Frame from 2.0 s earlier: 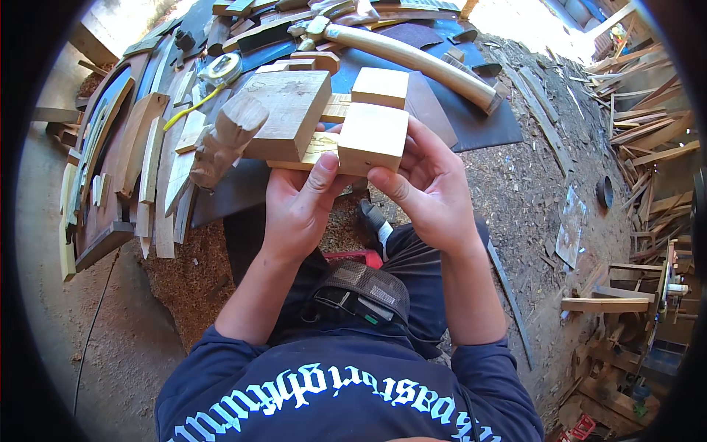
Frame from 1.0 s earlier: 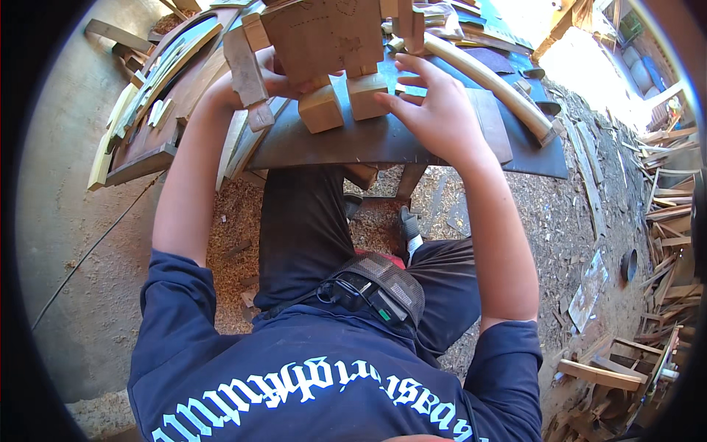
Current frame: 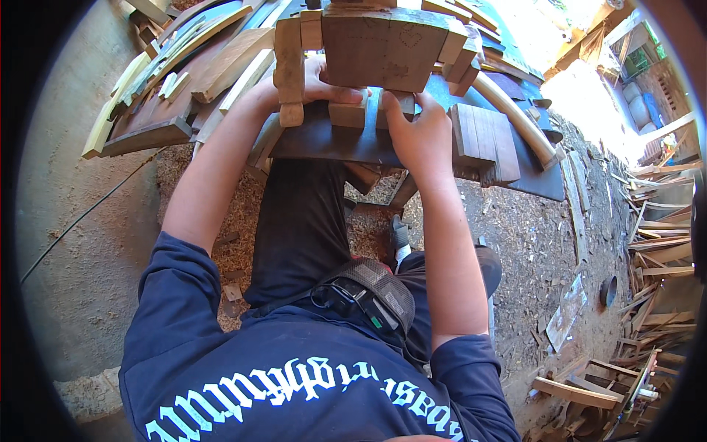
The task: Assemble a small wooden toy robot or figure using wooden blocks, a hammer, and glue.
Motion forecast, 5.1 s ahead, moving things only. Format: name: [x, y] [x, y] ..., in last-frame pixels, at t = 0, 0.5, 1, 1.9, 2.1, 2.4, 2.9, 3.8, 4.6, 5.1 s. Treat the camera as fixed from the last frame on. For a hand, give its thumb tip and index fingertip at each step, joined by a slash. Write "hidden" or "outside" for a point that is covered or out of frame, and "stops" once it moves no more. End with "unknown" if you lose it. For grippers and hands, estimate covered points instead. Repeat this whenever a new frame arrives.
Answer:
wooden toy robot figure: [378, 57] [382, 51] [391, 55] [395, 54] [396, 56] [385, 58] [374, 59] [398, 72] [405, 41] [355, 65]
left hand: [362, 103]/[361, 81] [353, 113]/[343, 75] [373, 121]/[355, 75] [362, 138]/[346, 66] [363, 139]/[339, 66] [351, 122]/[334, 63] [372, 126]/[349, 81] [379, 162]/[357, 100] [363, 105]/[355, 64] [340, 122]/[322, 102]
right hand: [388, 95]/[403, 91] [392, 97]/[411, 89] [396, 106]/[409, 90] [413, 99]/[428, 86] [410, 103]/[427, 88] [410, 107]/[422, 92] [395, 104]/[409, 103] [367, 145]/[403, 113] [400, 141]/[413, 114] [410, 123]/[402, 110]

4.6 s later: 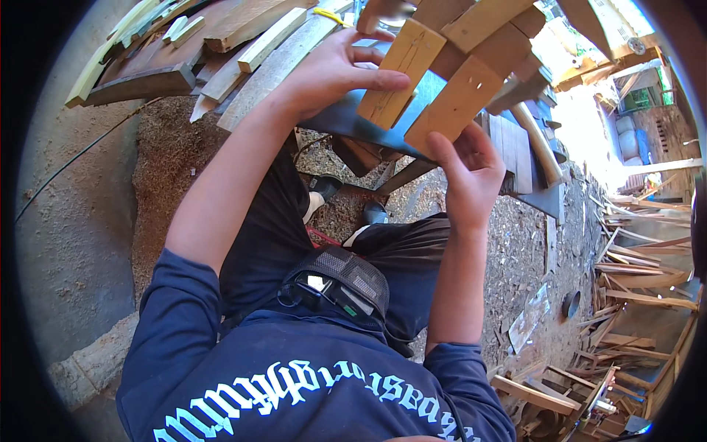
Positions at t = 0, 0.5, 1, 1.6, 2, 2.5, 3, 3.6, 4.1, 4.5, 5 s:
wooden toy robot figure: [464, 39] [409, 46] [389, 64] [398, 69] [454, 124] [455, 138] [456, 126] [463, 126] [457, 118] stops
claw hammer with wooden handle: [530, 127] [530, 127] [530, 127] [530, 127] [530, 127] [530, 127] [530, 127] [530, 127] [512, 84] [561, 25] [474, 151]
left hand: [410, 90]/[397, 45] [382, 102]/[360, 75] [378, 112]/[398, 116] [406, 137]/[411, 115] [373, 161]/[392, 147] [383, 138]/[393, 142] [401, 86]/[405, 60] [376, 147]/[368, 100] [380, 146]/[371, 101] [382, 146]/[374, 98] [387, 151]/[380, 101]
right hand: [436, 134]/[449, 110] [449, 119]/[438, 103] [451, 135]/[436, 118] [451, 161]/[451, 132] [387, 220]/[406, 189] [388, 183]/[400, 161] [398, 134]/[392, 135] [550, 96]/[560, 91] [501, 90]/[506, 79] [555, 9]/[569, 5] [460, 155]/[473, 83]

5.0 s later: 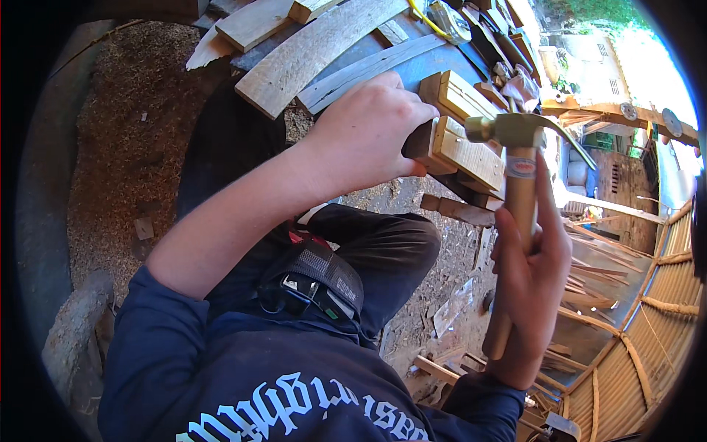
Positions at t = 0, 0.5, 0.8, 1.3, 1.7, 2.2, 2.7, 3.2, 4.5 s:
claw hammer with wooden handle: [517, 215] [560, 222] [506, 225] [567, 228] [501, 218] [436, 281] [406, 259] [408, 239] [402, 237]
left hand: [417, 169]/[425, 113] [418, 163]/[426, 115] [417, 163]/[427, 116] [419, 161]/[430, 114] [417, 162]/[429, 114] [398, 158]/[419, 107] [390, 158]/[411, 102] [406, 160]/[444, 125] outside
right hand: [502, 212]/[537, 155] [556, 217]/[595, 173] [493, 212]/[521, 166] [557, 219]/[593, 190] [485, 219]/[515, 165] [421, 295]/[447, 267] [396, 270]/[402, 252] [400, 253]/[414, 224] [397, 248]/[411, 221]

